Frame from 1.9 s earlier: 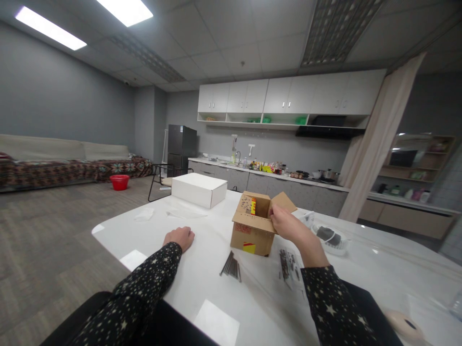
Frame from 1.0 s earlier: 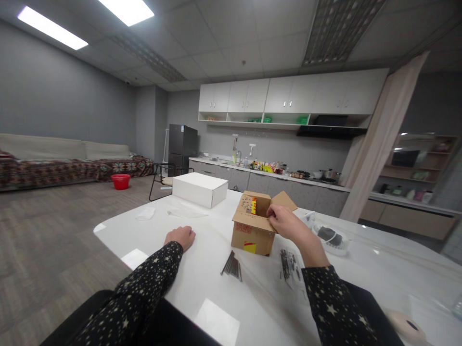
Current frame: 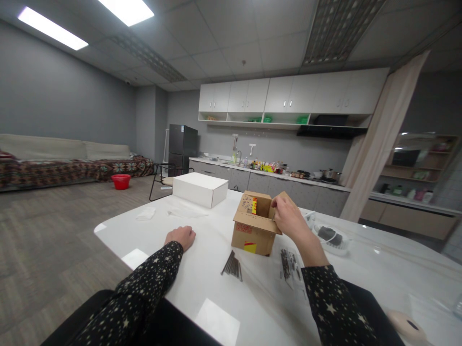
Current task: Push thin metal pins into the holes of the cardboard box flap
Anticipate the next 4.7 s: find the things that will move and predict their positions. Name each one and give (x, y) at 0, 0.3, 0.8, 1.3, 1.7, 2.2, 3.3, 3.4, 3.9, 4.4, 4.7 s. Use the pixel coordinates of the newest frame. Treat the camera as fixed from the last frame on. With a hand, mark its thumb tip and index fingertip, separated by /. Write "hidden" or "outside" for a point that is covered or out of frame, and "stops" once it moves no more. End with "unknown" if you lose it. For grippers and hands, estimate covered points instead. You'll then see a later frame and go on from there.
thin metal pin: (271, 209) (273, 210) (270, 211) (262, 216) (257, 234) (237, 261) (242, 271) stops
right hand: (279, 208)/(272, 207) (280, 207)/(273, 206) (274, 205)/(270, 206) (264, 210)/(263, 214) (258, 230)/(258, 233) (245, 258)/(243, 264) (248, 282)/(242, 285) stops

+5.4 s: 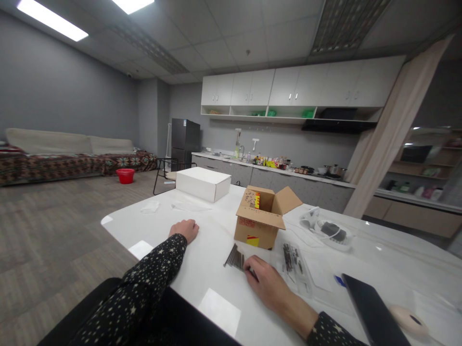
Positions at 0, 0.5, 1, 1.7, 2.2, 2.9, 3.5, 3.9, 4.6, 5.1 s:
right hand: (251, 272)/(245, 274) (250, 272)/(245, 274) (250, 273)/(245, 274) (257, 257)/(256, 262) (270, 249)/(268, 246) (274, 248)/(272, 242) stops

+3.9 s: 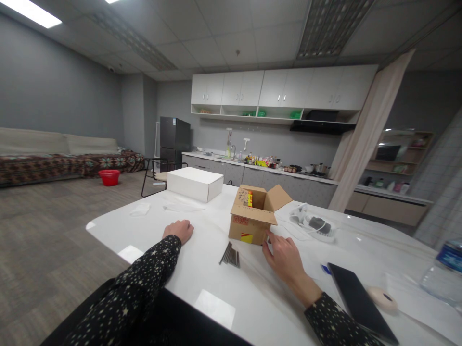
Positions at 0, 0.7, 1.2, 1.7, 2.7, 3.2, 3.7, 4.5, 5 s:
right hand: (267, 242)/(266, 233) (267, 243)/(265, 235) (267, 243)/(266, 236) (267, 242)/(266, 237) (270, 240)/(268, 240) (286, 216)/(283, 212) (273, 212)/(267, 210) stops

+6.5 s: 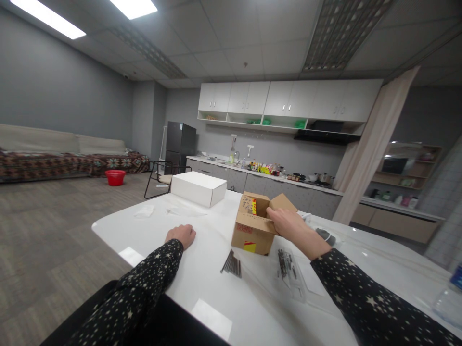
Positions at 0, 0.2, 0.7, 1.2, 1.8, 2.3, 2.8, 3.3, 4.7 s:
thin metal pin: hidden hidden hidden (273, 218) (276, 217) (274, 204) (247, 263) (246, 268) (244, 269)
right hand: (277, 220)/(272, 219) (275, 218)/(272, 218) (273, 217)/(271, 218) (275, 217)/(273, 218) (274, 209)/(277, 216) (274, 202)/(280, 209) (252, 263)/(256, 268) (253, 277)/(253, 282) (251, 281)/(245, 275)

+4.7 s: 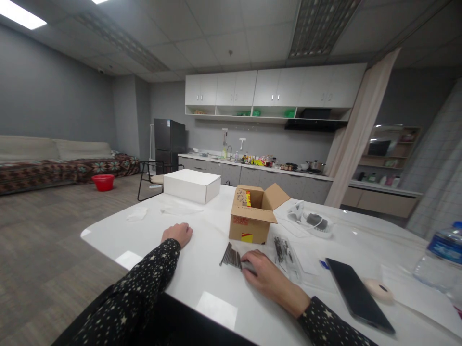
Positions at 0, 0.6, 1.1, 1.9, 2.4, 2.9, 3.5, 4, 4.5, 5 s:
left hand: (189, 228)/(186, 232) (189, 228)/(186, 232) (190, 228)/(187, 233) (193, 228)/(189, 234) (194, 229)/(190, 234) (195, 229)/(191, 235) (197, 230)/(192, 236) (199, 231)/(194, 236) (201, 234)/(196, 237) (210, 242)/(207, 243)
right hand: (248, 270)/(241, 266) (248, 268)/(240, 266) (249, 268)/(241, 266) (254, 267)/(248, 267) (256, 267)/(250, 267) (256, 267)/(251, 268) (258, 268)/(252, 269) (258, 268)/(253, 270) stops

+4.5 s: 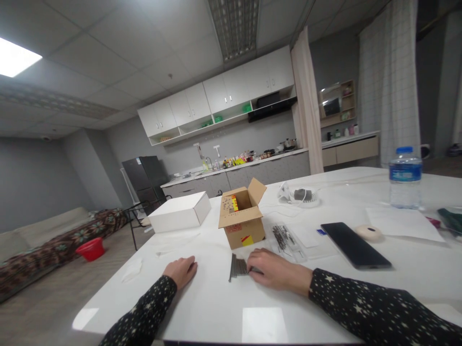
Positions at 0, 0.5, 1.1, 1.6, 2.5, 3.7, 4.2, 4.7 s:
left hand: (195, 264)/(192, 269) (206, 267)/(204, 270) (225, 274)/(226, 276) (229, 279)/(229, 278) (227, 276)/(227, 278) (224, 276)/(225, 278) stops

